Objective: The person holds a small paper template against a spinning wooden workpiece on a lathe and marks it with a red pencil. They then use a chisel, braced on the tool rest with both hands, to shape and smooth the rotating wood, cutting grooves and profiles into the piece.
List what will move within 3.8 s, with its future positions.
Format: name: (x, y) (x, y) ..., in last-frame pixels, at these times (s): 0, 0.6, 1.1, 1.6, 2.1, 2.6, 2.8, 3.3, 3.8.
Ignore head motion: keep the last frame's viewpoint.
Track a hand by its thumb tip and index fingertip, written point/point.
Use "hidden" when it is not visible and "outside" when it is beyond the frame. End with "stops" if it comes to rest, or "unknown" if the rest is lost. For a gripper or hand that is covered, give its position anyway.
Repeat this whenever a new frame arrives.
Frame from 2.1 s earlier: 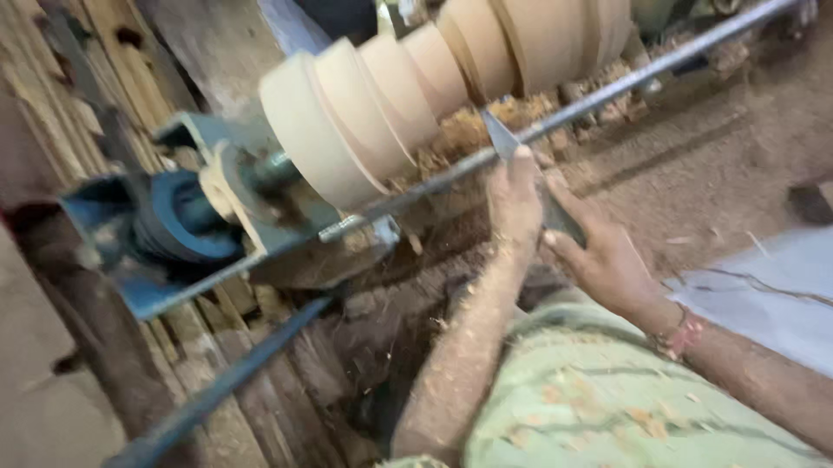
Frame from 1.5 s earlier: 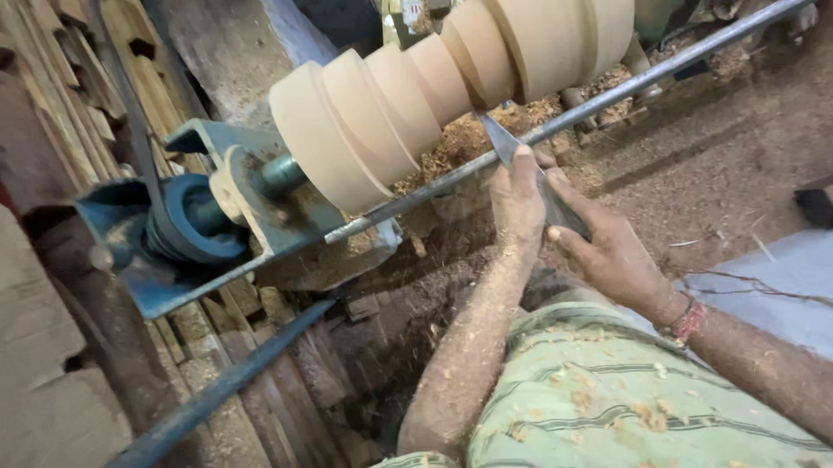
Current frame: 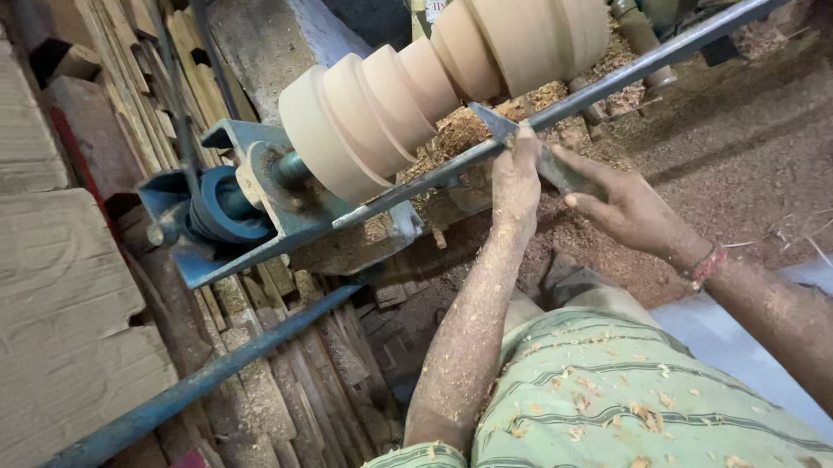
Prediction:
flat steel chisel: (539, 156) (542, 152) (540, 137) (539, 138) (534, 155) (535, 164) stops
left hand: (523, 135)/(545, 156) (522, 129)/(541, 147) (530, 119)/(551, 133) (531, 121)/(545, 131) (521, 129)/(546, 148) (524, 139)/(546, 150) (526, 139)/(547, 149) (523, 137)/(547, 151) (519, 139)/(547, 153)
right hand: (564, 204)/(554, 143) (566, 197)/(553, 141) (577, 186)/(560, 133) (570, 191)/(559, 137) (542, 223)/(547, 160) (539, 237)/(546, 170) (540, 237)/(548, 169) (541, 235)/(547, 168) (546, 228)/(547, 167)

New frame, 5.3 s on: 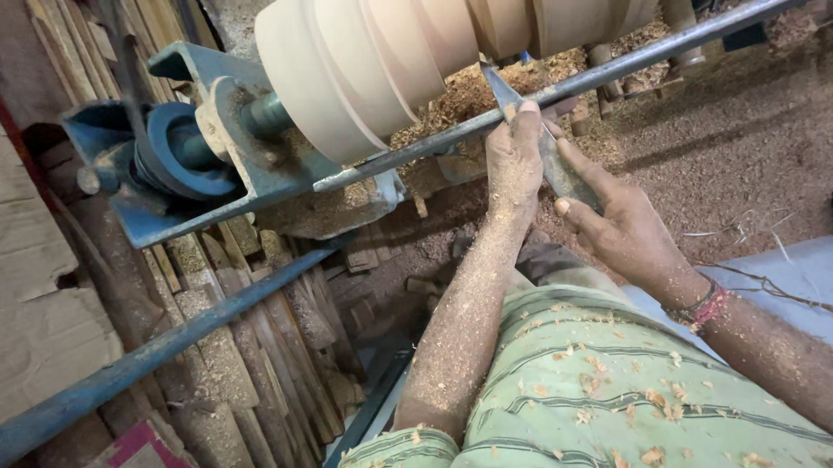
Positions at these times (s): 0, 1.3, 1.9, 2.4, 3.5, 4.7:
flat steel chisel: (543, 146) (546, 145) (544, 142) (545, 138) (551, 124) (551, 116)
left hand: (528, 105)/(554, 131) (530, 107)/(556, 134) (531, 106)/(557, 131) (530, 105)/(557, 128) (535, 98)/(563, 106) (527, 82)/(558, 86)
right hand: (559, 207)/(561, 141) (564, 209)/(564, 140) (563, 210)/(563, 137) (562, 203)/(561, 131) (580, 181)/(569, 118) (581, 170)/(565, 107)

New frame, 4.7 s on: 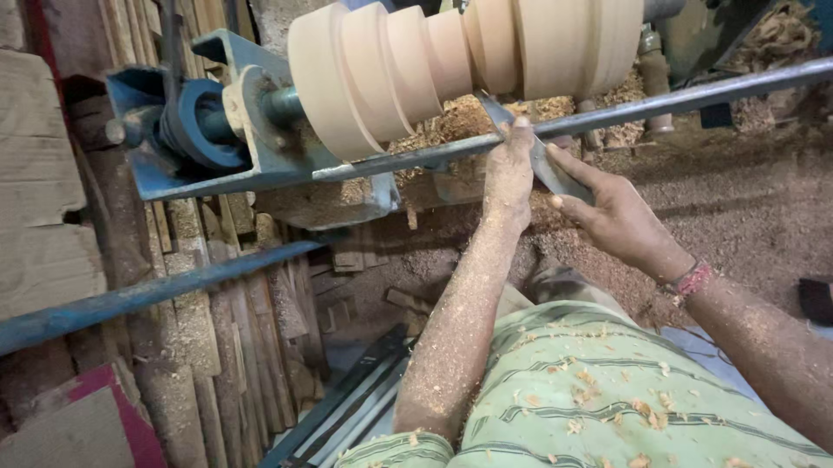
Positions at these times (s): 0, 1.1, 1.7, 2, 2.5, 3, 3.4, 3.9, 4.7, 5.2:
flat steel chisel: (538, 155) (533, 152) (529, 162) (528, 160) (526, 164) (521, 164) (520, 163) (521, 158) (528, 153) (530, 151)
left hand: (521, 122)/(549, 131) (517, 133)/(544, 150) (518, 147)/(543, 169) (518, 142)/(543, 165) (518, 149)/(540, 169) (512, 152)/(533, 176) (512, 150)/(534, 173) (508, 142)/(532, 166) (510, 134)/(539, 150) (518, 133)/(540, 138)
right hand: (554, 206)/(550, 149) (540, 218)/(542, 156) (534, 230)/(544, 177) (535, 226)/(541, 170) (534, 232)/(541, 174) (529, 238)/(539, 181) (530, 237)/(539, 181) (529, 231)/(535, 170) (549, 209)/(545, 150) (552, 207)/(549, 150)

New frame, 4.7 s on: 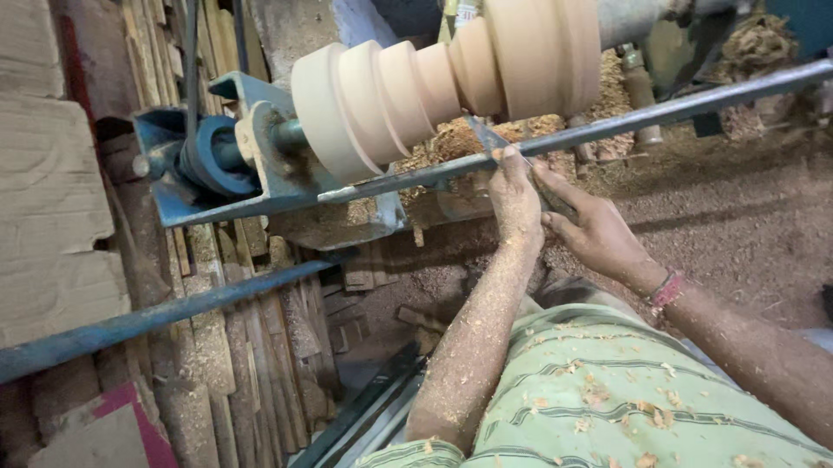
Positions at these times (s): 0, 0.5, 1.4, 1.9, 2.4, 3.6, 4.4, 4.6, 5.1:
flat steel chisel: (523, 169) (526, 167) (515, 190) (514, 189) (510, 190) (514, 185) (514, 177) (512, 174) (525, 184)
left hand: (505, 151)/(536, 165) (513, 150)/(536, 154) (508, 172)/(525, 183) (509, 169)/(528, 183) (508, 173)/(527, 192) (505, 165)/(527, 186) (502, 158)/(530, 183) (501, 155)/(528, 174) (518, 162)/(542, 182)
right hand: (547, 221)/(539, 165) (549, 220)/(543, 165) (521, 253)/(524, 190) (505, 257)/(525, 196) (503, 259)/(521, 200) (517, 251)/(527, 198) (522, 240)/(527, 188) (523, 233)/(525, 179) (540, 243)/(539, 189)

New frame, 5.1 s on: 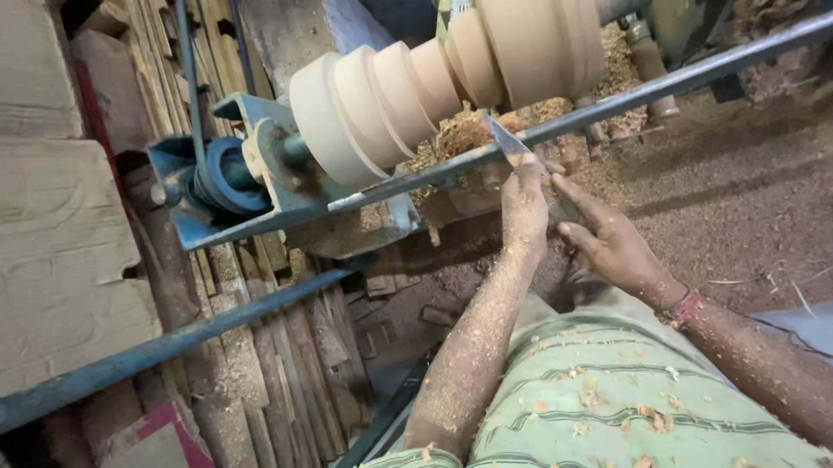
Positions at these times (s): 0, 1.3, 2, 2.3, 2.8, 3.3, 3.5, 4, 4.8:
flat steel chisel: (536, 172) (533, 155) (521, 161) (523, 161) (514, 163) (506, 175) (507, 172) (524, 170) (525, 154)
left hand: (527, 151)/(554, 168) (507, 129)/(545, 137) (512, 144)/(543, 168) (510, 139)/(542, 162) (496, 140)/(533, 164) (488, 149)/(524, 176) (489, 152)/(526, 178) (508, 157)/(529, 162) (509, 134)/(538, 145)
right hand: (557, 231)/(551, 176) (553, 202)/(549, 146) (532, 231)/(535, 174) (534, 226)/(537, 166) (529, 227)/(530, 169) (522, 236)/(524, 181) (522, 231)/(525, 173) (548, 225)/(542, 164) (544, 206)/(540, 152)

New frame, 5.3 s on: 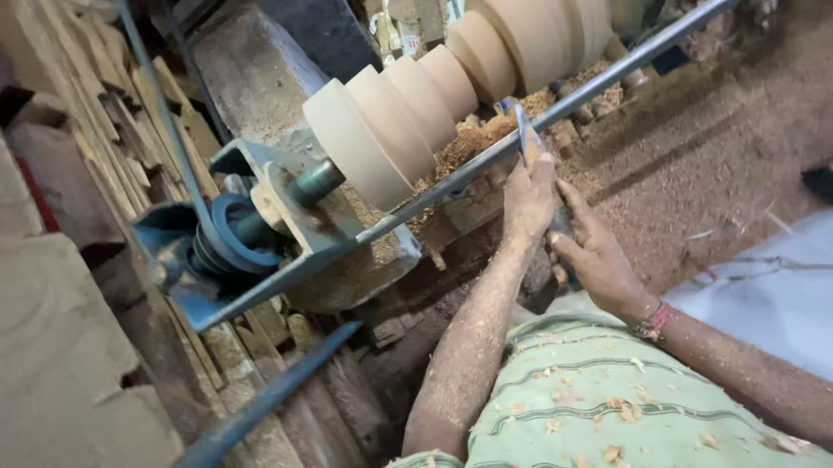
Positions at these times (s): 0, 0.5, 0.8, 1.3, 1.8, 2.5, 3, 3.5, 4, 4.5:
flat steel chisel: (545, 182) (527, 180) (524, 179) (523, 174) (517, 171) (521, 176) (539, 178) (550, 177) stops
left hand: (544, 159)/(551, 167) (528, 159)/(541, 173) (523, 154)/(537, 175) (524, 155)/(535, 178) (520, 146)/(532, 174) (521, 149)/(535, 175) (539, 159)/(549, 172) (545, 150)/(560, 145) (542, 148)/(550, 154) (548, 147)/(551, 144)
right hand: (546, 239)/(554, 182) (516, 243)/(537, 182) (511, 235)/(535, 181) (513, 241)/(537, 187) (500, 228)/(529, 176) (504, 229)/(532, 178) (524, 239)/(551, 182) (540, 237)/(560, 173) (552, 225)/(567, 165) (546, 233)/(563, 171)

